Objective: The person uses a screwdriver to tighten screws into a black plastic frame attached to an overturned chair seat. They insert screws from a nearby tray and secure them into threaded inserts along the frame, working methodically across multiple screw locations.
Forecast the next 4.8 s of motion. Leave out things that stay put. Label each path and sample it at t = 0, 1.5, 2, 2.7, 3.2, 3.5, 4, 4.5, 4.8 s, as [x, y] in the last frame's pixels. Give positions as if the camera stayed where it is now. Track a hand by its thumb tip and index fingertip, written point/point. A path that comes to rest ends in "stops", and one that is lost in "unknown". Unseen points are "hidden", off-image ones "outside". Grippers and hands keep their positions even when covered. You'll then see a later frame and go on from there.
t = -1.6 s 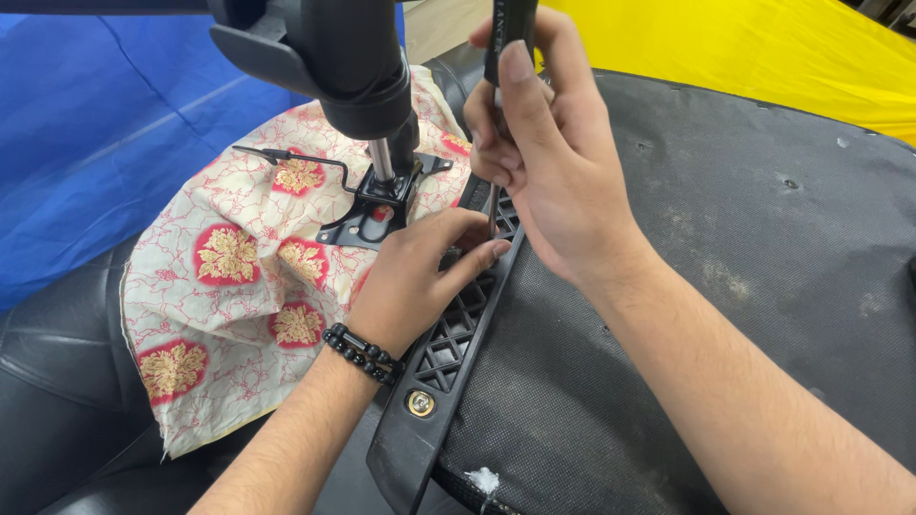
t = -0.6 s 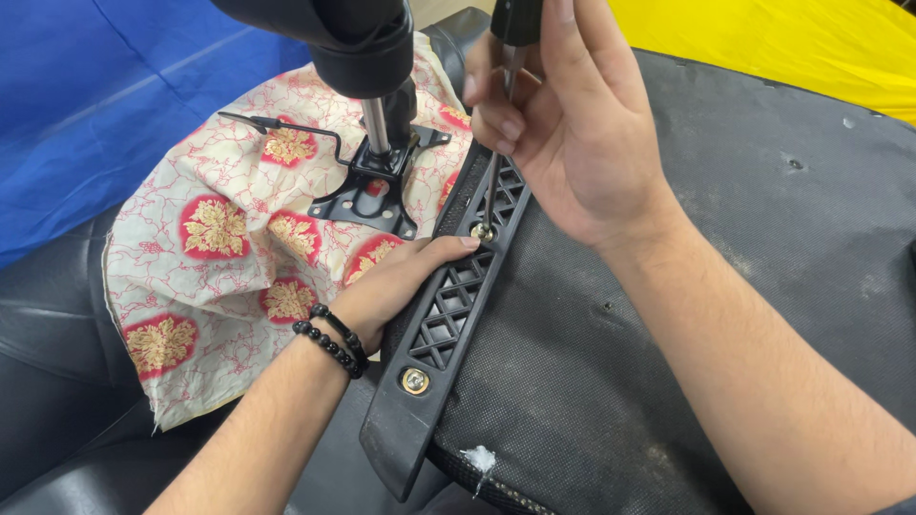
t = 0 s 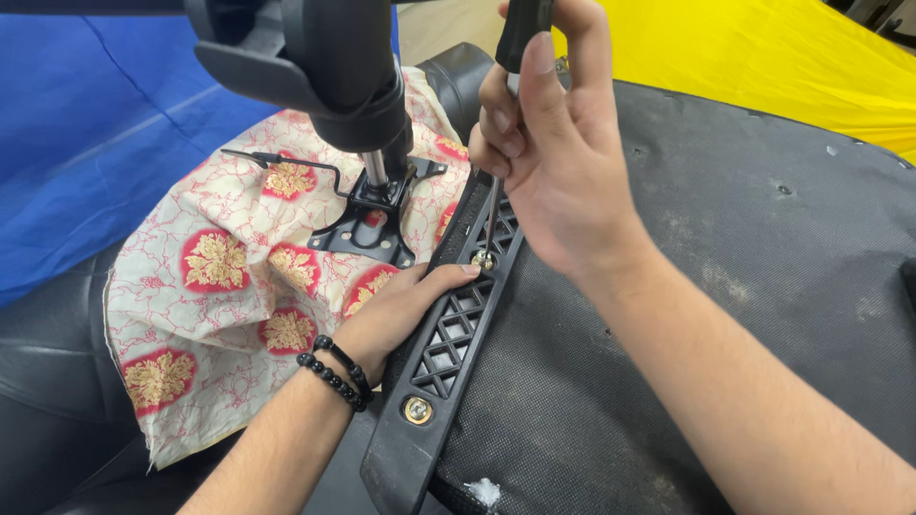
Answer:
black-handled screwdriver: [512, 94] [539, 103] [524, 110] [558, 114] [519, 127] [534, 104] [520, 103] [532, 102] [524, 102]
right hand: [548, 61]/[523, 29] [619, 21]/[507, 103] [597, 28]/[482, 116] [501, 199]/[497, 214] [478, 206]/[492, 226] [490, 191]/[495, 215] [482, 189]/[492, 215] [484, 188]/[492, 213] [477, 193]/[491, 214]

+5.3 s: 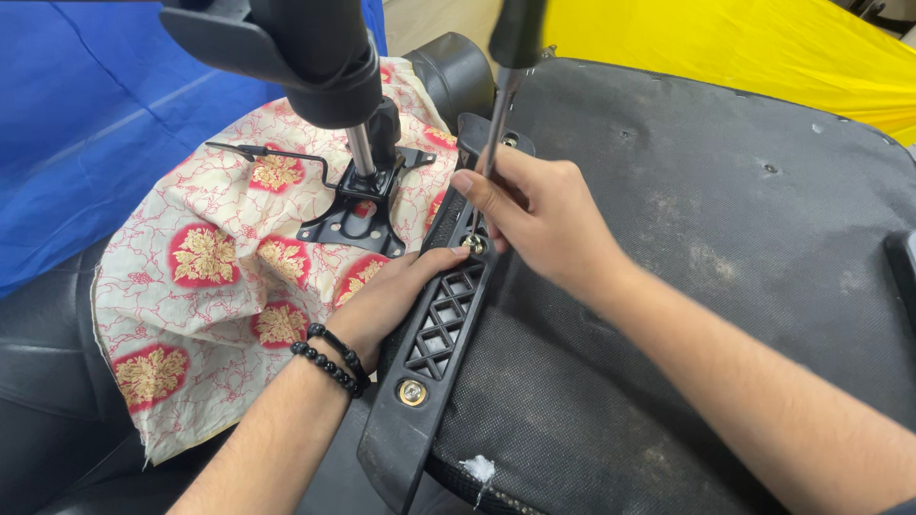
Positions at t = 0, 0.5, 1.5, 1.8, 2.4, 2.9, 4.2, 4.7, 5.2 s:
black-handled screwdriver: [505, 97] [533, 81] [510, 70] [516, 66] [525, 68] [507, 77] [503, 72] [515, 76] [485, 76]
right hand: [458, 181]/[475, 205] [478, 164]/[483, 83] [536, 34]/outside outside/[525, 3] outside [556, 8]/[504, 24] outside/[485, 13] [514, 37]/[518, 13] outside/[442, 16]

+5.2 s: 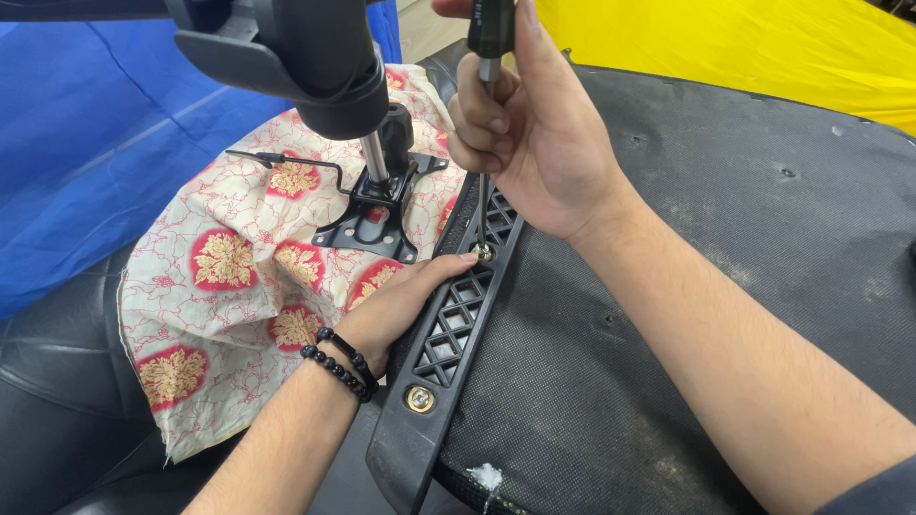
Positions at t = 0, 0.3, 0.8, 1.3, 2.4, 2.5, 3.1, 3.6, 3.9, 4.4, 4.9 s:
black-handled screwdriver: [490, 89] [490, 97] [505, 96] [502, 95] [512, 94] [510, 91] [482, 115] [502, 93] [503, 103] [510, 97] [492, 94]
right hand: [535, 6]/[447, 31] [518, 49]/[480, 37] [541, 40]/[497, 32] [535, 32]/[492, 23] [547, 30]/[504, 37] [544, 35]/[511, 24] [526, 42]/[450, 62] [544, 6]/[454, 33] [556, 18]/[477, 58] [563, 10]/[493, 74] [533, 28]/[469, 20]

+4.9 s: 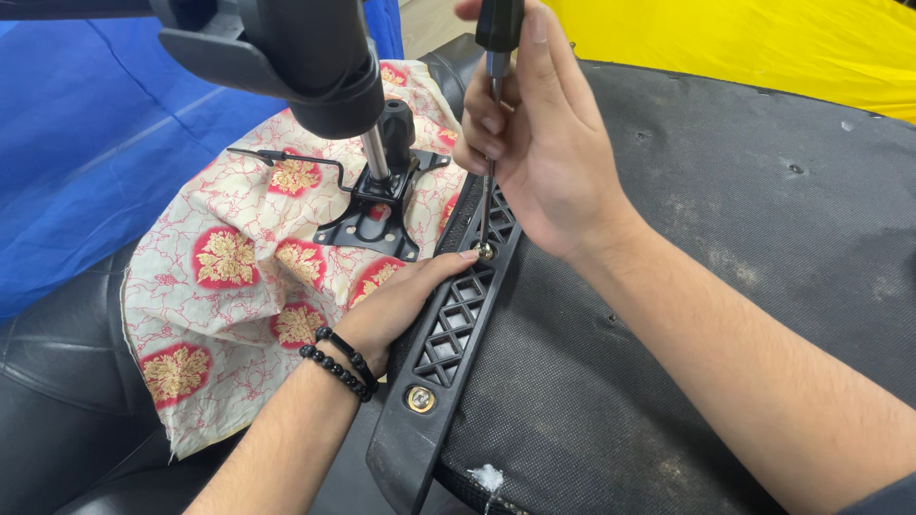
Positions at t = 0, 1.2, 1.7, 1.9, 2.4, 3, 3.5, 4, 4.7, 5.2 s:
black-handled screwdriver: [497, 89] [509, 101] [486, 105] [492, 100] [497, 96] [502, 97] [502, 101] [506, 97] [497, 96] [514, 92]
right hand: [539, 19]/[472, 12] [542, 42]/[504, 26] [525, 49]/[472, 55] [535, 38]/[478, 36] [540, 41]/[488, 28] [545, 38]/[483, 54] [541, 45]/[505, 42] [523, 51]/[507, 30] [529, 38]/[486, 33] [527, 40]/[520, 32]

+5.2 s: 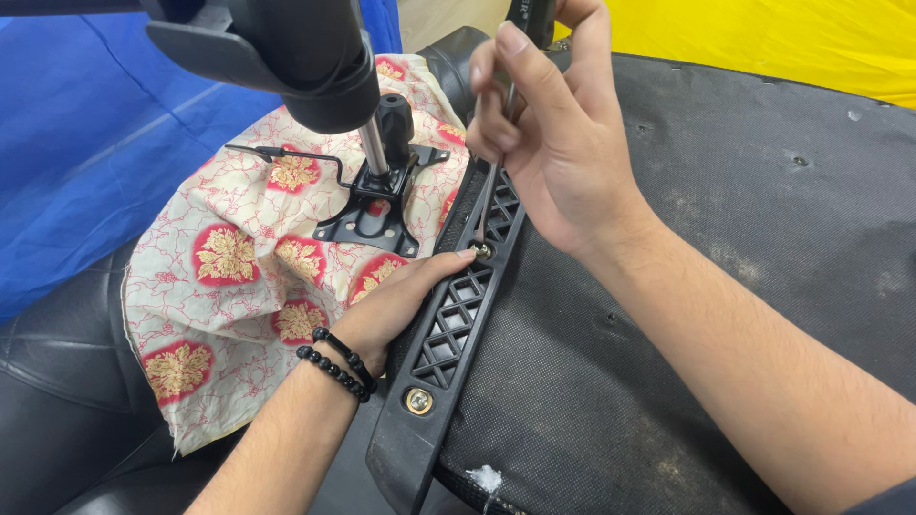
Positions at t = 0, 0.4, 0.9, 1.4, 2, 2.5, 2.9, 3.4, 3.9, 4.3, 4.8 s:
black-handled screwdriver: [514, 86] [503, 89] [505, 94] [498, 96] [482, 92] [505, 81] [509, 79] [470, 109] [466, 106] [469, 104] [461, 110]
metal screw: [481, 249] [485, 251] [485, 251] [484, 250] [478, 250] [471, 253] [468, 250] [447, 254] [425, 258] [420, 263] [414, 264]
left hand: [462, 254]/[481, 282] [465, 255]/[482, 283] [465, 257]/[481, 282] [464, 254]/[479, 278] [463, 252]/[480, 277] [461, 255]/[479, 279] [458, 254]/[473, 281] [453, 257]/[469, 284] [439, 260]/[458, 279] [430, 262]/[450, 279] [445, 264]/[464, 282]
right hand: [527, 33]/[520, 24] [511, 35]/[497, 25] [544, 38]/[486, 27] [553, 12]/[471, 34] [506, 47]/[492, 39] [545, 16]/[507, 35] [559, 13]/[511, 39] [500, 73]/[482, 36] [518, 96]/[486, 85] [506, 79]/[488, 74] [495, 78]/[462, 61]

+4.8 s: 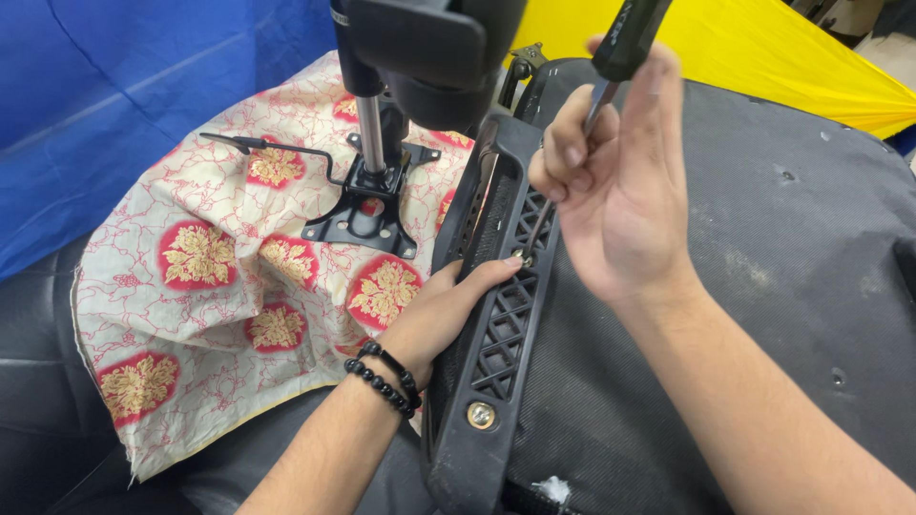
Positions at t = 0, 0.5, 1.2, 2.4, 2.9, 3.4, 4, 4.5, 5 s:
black-handled screwdriver: [597, 106] [609, 106] [619, 114] [603, 114] [596, 106] [585, 115] [602, 121] [604, 107] [575, 106]
metal screw: [524, 259] [543, 258] [539, 249] stops
left hand: [511, 261]/[514, 281] [514, 260]/[514, 286] [513, 254]/[515, 282] [509, 253]/[515, 278] [508, 252]/[514, 277] [506, 253]/[514, 276] [501, 251]/[511, 271] [491, 258]/[481, 254] [532, 232]/[525, 212]
right hand: [659, 76]/[597, 57] [683, 78]/[562, 80] [575, 173]/[574, 157] [551, 190]/[554, 188] [539, 180]/[542, 193] [543, 219]/[543, 214] [538, 205]/[545, 212] [536, 200]/[551, 206] [525, 197]/[530, 198]

